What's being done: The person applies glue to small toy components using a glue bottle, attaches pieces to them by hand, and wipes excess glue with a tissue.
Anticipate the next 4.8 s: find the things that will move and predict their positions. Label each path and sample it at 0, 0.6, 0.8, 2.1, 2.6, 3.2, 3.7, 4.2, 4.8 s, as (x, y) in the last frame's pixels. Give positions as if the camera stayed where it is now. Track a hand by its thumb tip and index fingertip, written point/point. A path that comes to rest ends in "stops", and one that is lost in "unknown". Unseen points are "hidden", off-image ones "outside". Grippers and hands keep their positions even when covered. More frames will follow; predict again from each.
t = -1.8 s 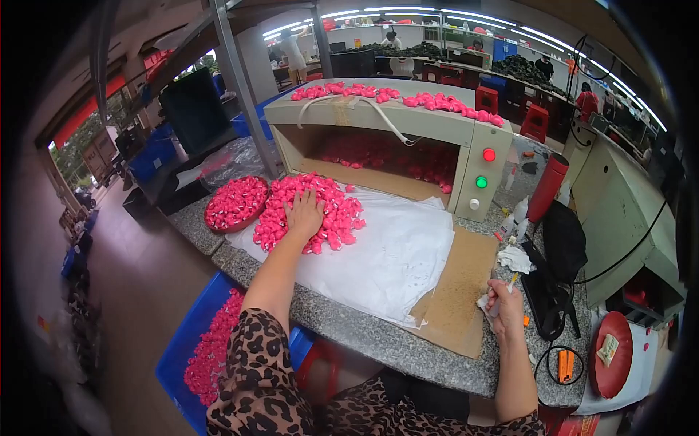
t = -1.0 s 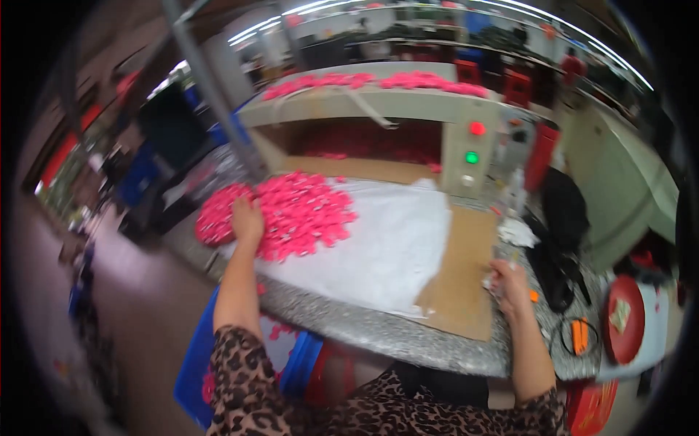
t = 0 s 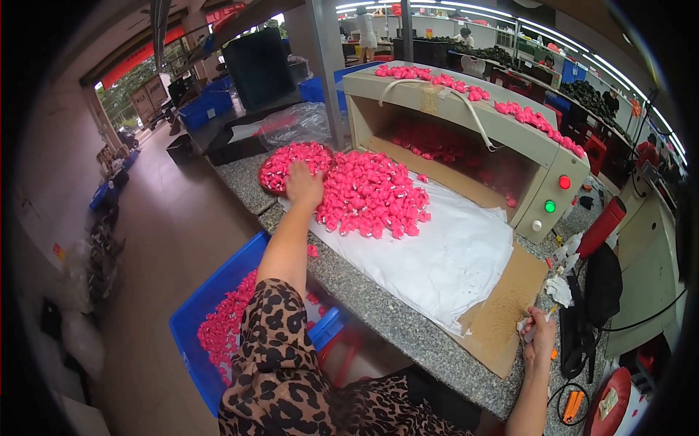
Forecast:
small glue bottle with yellow nozzle: (536, 325) (538, 326) (536, 327) (515, 310) (526, 309) (529, 317) (532, 324) (527, 322) (537, 325)
blue plastic bin of pink parts: (240, 322) (240, 322) (240, 322) (240, 322) (240, 322) (240, 322) (240, 322) (240, 322) (256, 322)
left hand: (322, 174)/(301, 163) (380, 186)/(364, 172) (357, 178)/(340, 166) (288, 178)/(280, 173) unknown
right hand: (537, 310)/(533, 312) (538, 309)/(534, 310) (536, 309)/(532, 310) (511, 301)/(508, 308) (518, 300)/(515, 308) (517, 300)/(515, 300) (526, 311)/(523, 316) (524, 310)/(521, 312) (540, 307)/(534, 308)

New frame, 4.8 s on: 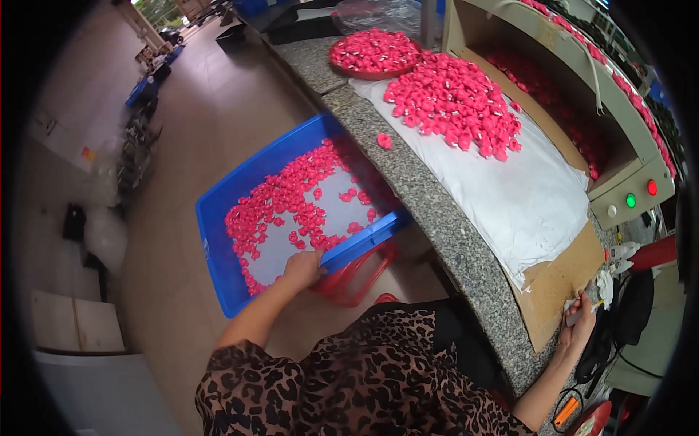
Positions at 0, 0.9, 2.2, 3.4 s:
small glue bottle with yellow nozzle: (578, 311) (577, 313) (575, 312) (587, 339)
blue plastic bin of pink parts: (297, 213) (304, 219) (343, 234) (343, 234)
left hand: (324, 275)/(319, 257) (311, 288)/(307, 283) (326, 276)/(320, 271) (390, 67)/(389, 69)
right hand: (587, 294)/(581, 292) (587, 294)/(581, 292) (581, 293)/(575, 293) (597, 348)/(577, 336)

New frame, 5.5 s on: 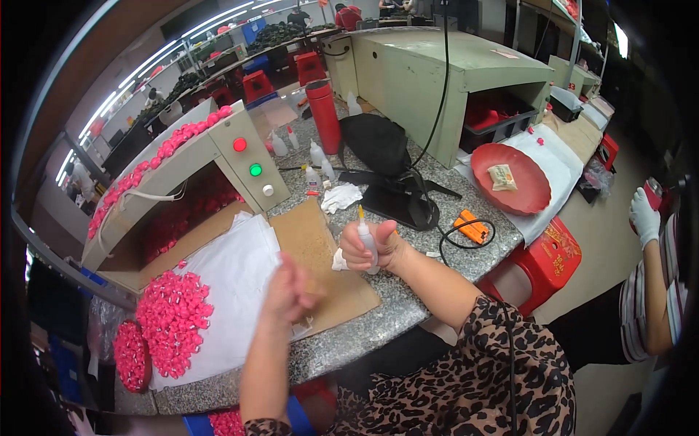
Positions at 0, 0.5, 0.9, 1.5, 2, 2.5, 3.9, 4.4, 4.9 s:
small glue bottle with yellow nozzle: (368, 242) (395, 213) (395, 213) (400, 209) (373, 225) (373, 240) (348, 243) (331, 248) (343, 230)
left hand: (277, 253)/(294, 294) (406, 206)/(414, 260) (392, 266)/(443, 283) (384, 252)/(413, 301) (466, 243)/(456, 269) (486, 249)/(479, 278) (451, 258)/(450, 276) (453, 260)/(453, 277) (456, 262)/(456, 280)
right hand: (396, 223)/(367, 251) (431, 206)/(391, 225) (437, 196)/(394, 214) (443, 189)/(395, 207) (377, 199)/(363, 219) (357, 225)/(364, 240) (331, 240)/(333, 243) (326, 248)/(322, 247) (418, 297)/(415, 282)

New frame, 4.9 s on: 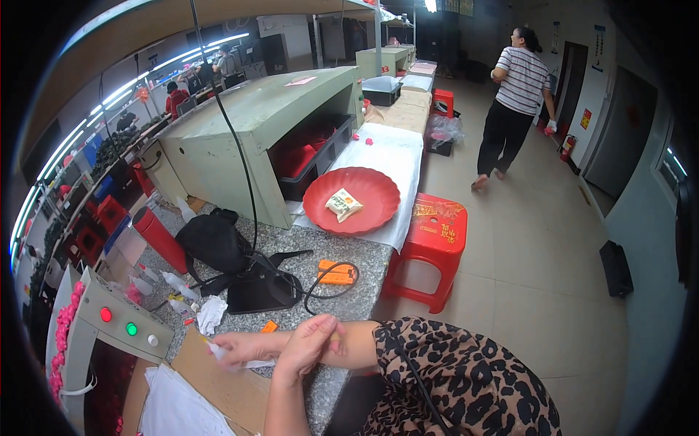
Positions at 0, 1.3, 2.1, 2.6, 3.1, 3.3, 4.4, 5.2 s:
small glue bottle with yellow nozzle: (222, 353) (228, 365) (243, 376) (240, 375) (239, 376) (236, 377) (242, 373) (242, 377)
left hand: (334, 322)/(345, 335) (359, 326)/(360, 339) (119, 340)/(123, 338) (113, 340)/(116, 338) (121, 388)/(122, 385) (118, 377)/(119, 375) (234, 390)/(224, 382) (236, 394)/(233, 379)
right hand: (324, 369)/(312, 358) (229, 365)/(224, 360) (240, 370)/(237, 374) (234, 370)/(234, 378) (232, 368)/(232, 378) (226, 370)/(228, 379) (232, 382)/(234, 380) (233, 389)/(235, 387)

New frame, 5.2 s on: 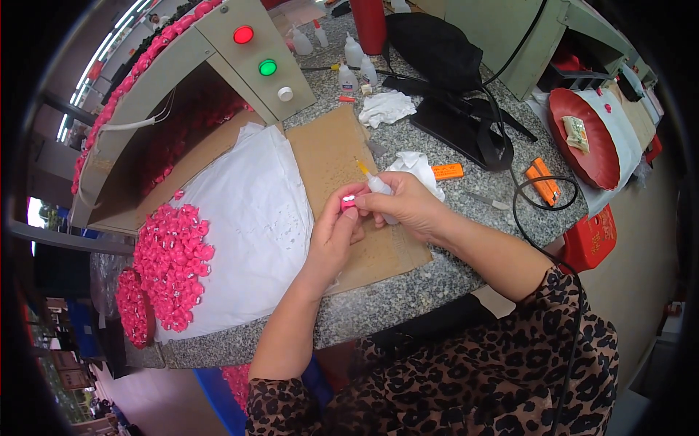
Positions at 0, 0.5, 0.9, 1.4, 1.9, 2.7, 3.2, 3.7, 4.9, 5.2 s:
small glue bottle with yellow nozzle: (382, 196) (380, 194) (379, 190) (383, 193) (387, 198) (386, 198) (398, 153) hidden (402, 177) (403, 177)
left hand: (355, 208)/(364, 190) (354, 211)/(364, 193) (354, 209)/(366, 193) (356, 204)/(364, 190) (364, 216)/(359, 190) (363, 215)/(358, 195) (362, 212)/(358, 199) (368, 217)/(362, 204) unknown
right hand: (360, 202)/(361, 200) (358, 207)/(359, 204) (360, 205)/(362, 203) (362, 199)/(362, 199) (368, 200)/(367, 205) (372, 182)/(371, 191) (398, 153)/(391, 146) unknown

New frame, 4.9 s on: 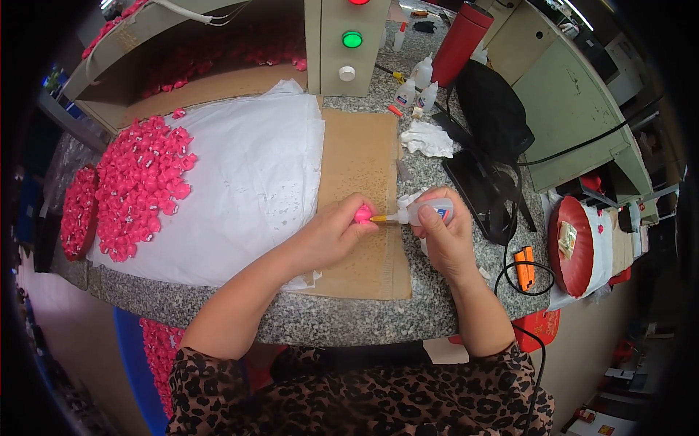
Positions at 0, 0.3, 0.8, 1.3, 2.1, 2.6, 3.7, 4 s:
small glue bottle with yellow nozzle: (426, 213) (426, 213) (433, 201) (426, 199) (431, 197) (378, 214) (386, 258) (390, 258)
small pink toy component: (364, 214) (365, 214) (357, 208) (350, 202) (350, 203) (348, 215) (364, 254) (367, 256)
crumpled white tissue: (413, 204) (413, 204) (413, 204) (413, 204) (413, 204) (413, 204) (449, 204) (433, 188)
flat orange blade case: (459, 225) (459, 225) (459, 225) (459, 225) (459, 225) (459, 225) (466, 216) (445, 233)
right hand: (426, 210)/(424, 205) (424, 209)/(424, 204) (435, 193)/(435, 195) (417, 192)/(425, 198) (423, 189)/(431, 195) (389, 222)/(383, 208) (451, 218)/(458, 207) (446, 209)/(432, 223)

